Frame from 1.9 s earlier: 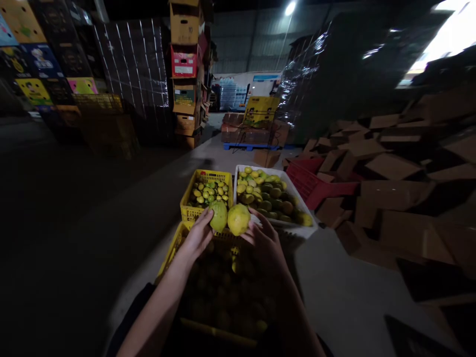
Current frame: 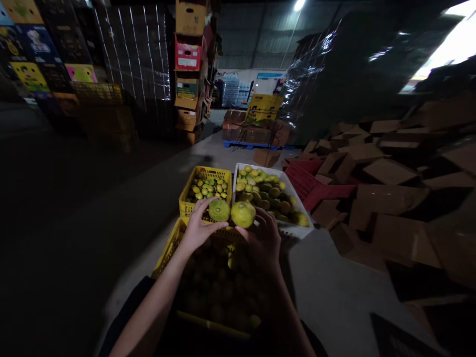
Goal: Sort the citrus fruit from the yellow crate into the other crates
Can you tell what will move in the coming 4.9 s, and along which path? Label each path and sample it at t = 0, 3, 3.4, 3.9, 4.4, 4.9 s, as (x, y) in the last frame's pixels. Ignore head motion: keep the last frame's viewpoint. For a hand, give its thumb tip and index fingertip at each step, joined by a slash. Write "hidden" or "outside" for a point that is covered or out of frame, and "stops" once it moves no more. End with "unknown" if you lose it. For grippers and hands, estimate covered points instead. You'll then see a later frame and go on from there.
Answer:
yellow citrus fruit: hidden (218, 228) (218, 231) (216, 228) (217, 221) (215, 218)
left hand: (228, 223)/(219, 200) (215, 212)/(223, 211) (214, 213)/(221, 215) (207, 206)/(216, 207) (207, 213)/(215, 207) (206, 208)/(215, 205)
right hand: (239, 228)/(252, 210) (253, 221)/(243, 215) (254, 223)/(241, 220) (253, 220)/(239, 218) (242, 220)/(239, 222) (253, 217)/(241, 216)

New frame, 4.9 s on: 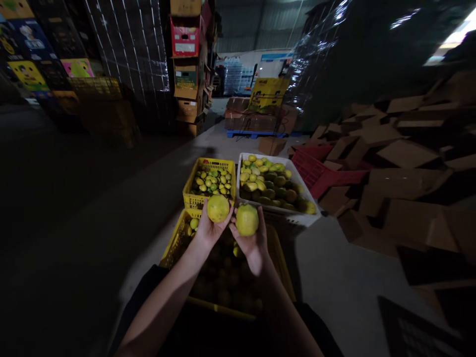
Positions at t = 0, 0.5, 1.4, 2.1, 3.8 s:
yellow citrus fruit: (218, 208) (218, 219) (220, 209) (218, 212) (192, 210)
left hand: (208, 199)/(218, 196) (216, 203)/(222, 205) (212, 201)/(227, 200) (211, 203)/(224, 201) (187, 204)/(190, 193)
right hand: (257, 206)/(245, 205) (248, 210)/(244, 213) (249, 207)/(244, 207) (255, 209)/(252, 204) unknown

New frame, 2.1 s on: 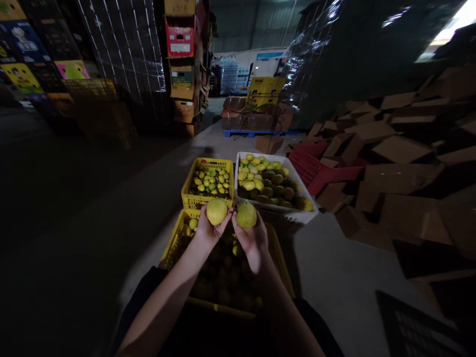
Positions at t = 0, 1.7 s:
yellow citrus fruit: (216, 211) (190, 210)
left hand: (209, 203)/(222, 200) (185, 205)/(187, 193)

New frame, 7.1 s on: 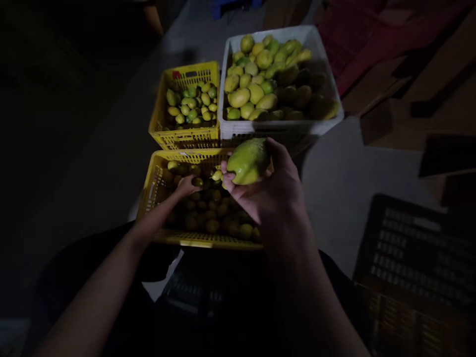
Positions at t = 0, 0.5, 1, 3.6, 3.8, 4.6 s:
large green citrus fruit: (248, 162) (260, 176) (197, 182) (195, 160) (195, 150) (186, 143)
small yellow citrus fruit: (197, 182) (131, 162) (151, 181) (162, 149) (144, 136) (150, 139)
left hand: (203, 186)/(200, 177) (115, 149)/(136, 143) (136, 148)/(160, 159) (148, 137)/(160, 137) (148, 137)/(141, 125) (150, 149)/(147, 125)
right hand: (268, 137)/(250, 147) (312, 145)/(266, 146) (218, 153)/(203, 164) (192, 138)/(197, 137) (179, 145)/(197, 124) (181, 146)/(192, 130)

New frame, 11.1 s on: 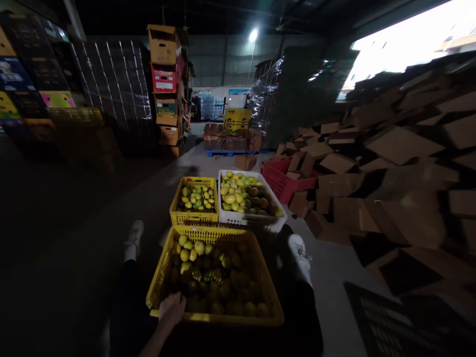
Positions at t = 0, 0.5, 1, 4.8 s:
left hand: (182, 297)/(184, 304) (181, 297)/(183, 304) (180, 298)/(181, 305) (181, 277)/(195, 281)

